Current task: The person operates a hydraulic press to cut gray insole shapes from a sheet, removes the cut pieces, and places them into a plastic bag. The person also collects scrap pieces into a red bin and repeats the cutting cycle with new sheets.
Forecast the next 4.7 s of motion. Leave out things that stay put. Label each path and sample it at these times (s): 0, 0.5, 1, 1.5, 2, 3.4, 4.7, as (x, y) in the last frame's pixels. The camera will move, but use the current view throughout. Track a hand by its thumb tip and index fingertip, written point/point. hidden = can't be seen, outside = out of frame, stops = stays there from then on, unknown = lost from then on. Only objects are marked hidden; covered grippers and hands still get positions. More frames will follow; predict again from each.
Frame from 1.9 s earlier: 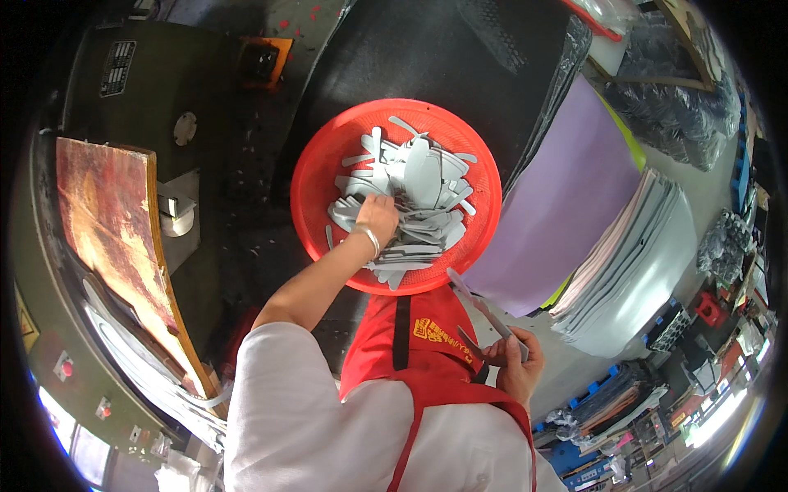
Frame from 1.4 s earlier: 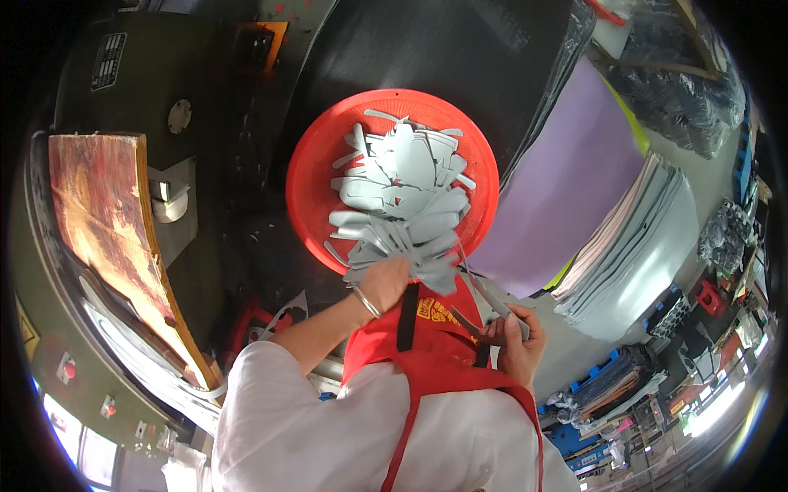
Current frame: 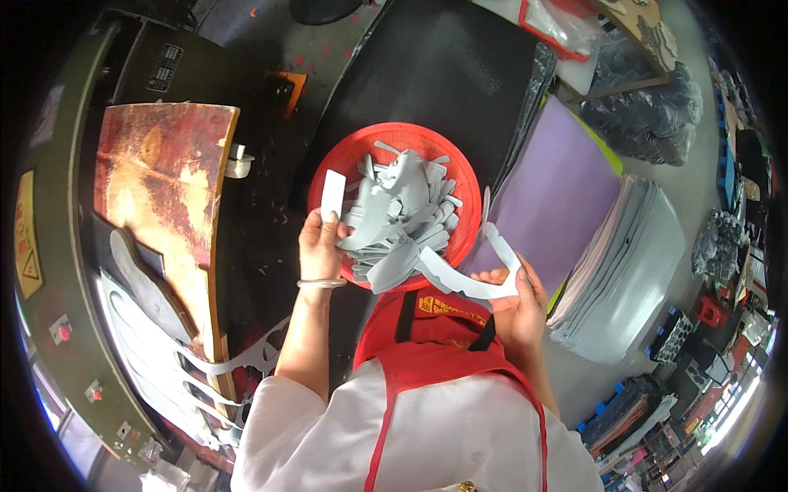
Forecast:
gray U-shaped cut piece: (492, 288) (477, 299) (495, 330) (486, 345) (508, 331) (579, 288) (536, 293)
gray U-shaped cut piece: (334, 197) (363, 285) (383, 291) (392, 342) (301, 309) (553, 350) (393, 313)
left hand: (333, 211)/(338, 212) (365, 316)/(368, 263) (385, 314)/(381, 270) (421, 358)/(404, 326) (296, 354)/(324, 315) (439, 266)/(409, 222) (371, 294)/(369, 260)
right hand: (526, 271)/(509, 249) (508, 268)/(485, 257) (522, 280)/(489, 268) (499, 302)/(464, 273) (554, 295)/(505, 293) (685, 332)/(654, 290) (598, 250)/(551, 236)

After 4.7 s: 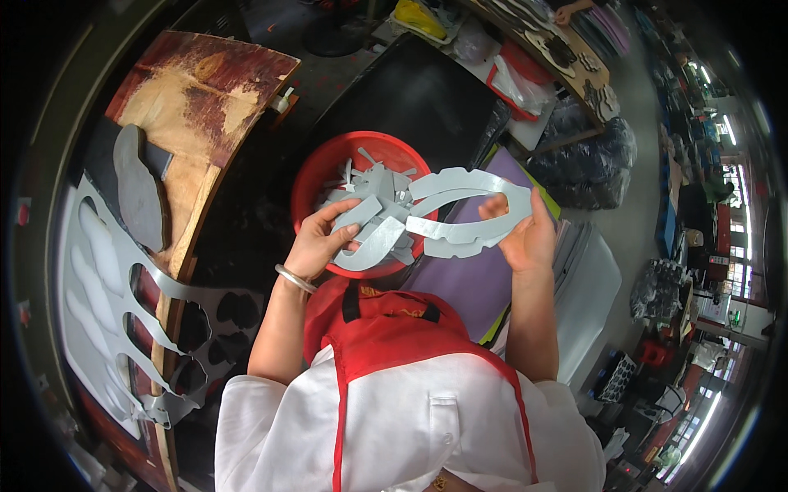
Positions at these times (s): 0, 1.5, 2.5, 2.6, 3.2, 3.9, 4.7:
gray U-shaped cut piece: (495, 229) (491, 240) (470, 229) (471, 228) hidden hidden hidden
gray sheet with insole cutouts: (117, 307) (117, 307) (117, 307) (117, 307) (117, 307) (117, 307) (110, 327)
left hand: (357, 228)/(359, 203) (322, 223)/(310, 203) (361, 265)/(359, 259) (360, 266)/(358, 260) (345, 300)/(342, 293) (178, 400)/(170, 395) (118, 403)/(113, 395)
right hand: (537, 190)/(503, 180) (513, 194)/(478, 199) (483, 221)/(469, 211) (483, 219)/(469, 209) (444, 264)/(441, 256) (298, 269)/(293, 261) (169, 249)/(170, 229)

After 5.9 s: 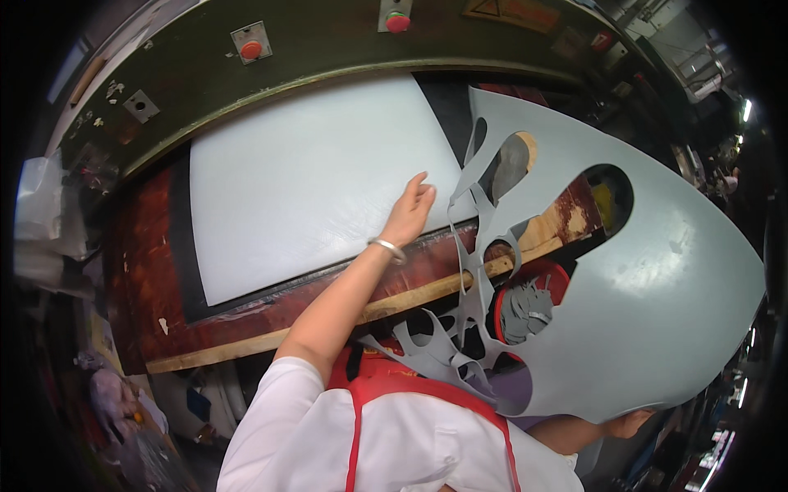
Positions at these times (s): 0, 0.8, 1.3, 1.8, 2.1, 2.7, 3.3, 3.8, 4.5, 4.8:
gray sheet with insole cutouts: (603, 277) (595, 386) (406, 159) (339, 185) (315, 183) (309, 177) (301, 189) (343, 199) (337, 197) (334, 196)
sole-shaped cutting die: (509, 186) (509, 186) (509, 186) (509, 186) (509, 186) (509, 175) (506, 174) (510, 171) (474, 138) (469, 140)
left hand: (433, 191)/(424, 174) (401, 343)/(433, 322) (103, 336)/(104, 317) (262, 230)/(241, 209) (252, 211)/(233, 194) (244, 206)/(226, 189) (244, 212)/(225, 194) (268, 225)/(250, 204) unknown
right hand: (617, 406)/(639, 377) (618, 450)/(624, 427) (574, 225)/(570, 197) (423, 163)/(433, 156) (455, 164)/(466, 158) (484, 204)/(516, 196) (476, 214)/(515, 195) (495, 207)/(523, 180) (528, 171)/(476, 146) (524, 175)/(473, 150)

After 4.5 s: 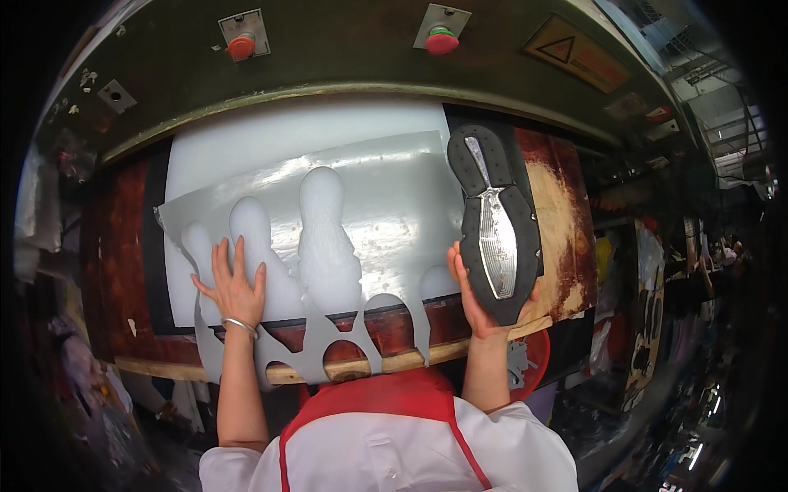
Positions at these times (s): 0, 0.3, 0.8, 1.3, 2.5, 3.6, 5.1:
gray sheet with insole cutouts: (326, 239) (323, 240) (320, 242) (320, 238) (313, 288) (324, 310) (331, 267)
sole-shaped cutting die: (492, 224) (487, 226) (473, 228) (402, 204) (408, 237) hidden (524, 240)
wooden sliding press table with white cutting pad: (339, 240) (339, 240) (339, 240) (339, 240) (322, 279) (339, 290) (349, 242)
right hand: (541, 287)/(492, 231) (536, 295)/(488, 234) (517, 298)/(470, 237) (382, 266)/(407, 233) (413, 273)/(454, 238) (473, 288)/(483, 281) (504, 280)/(534, 251)

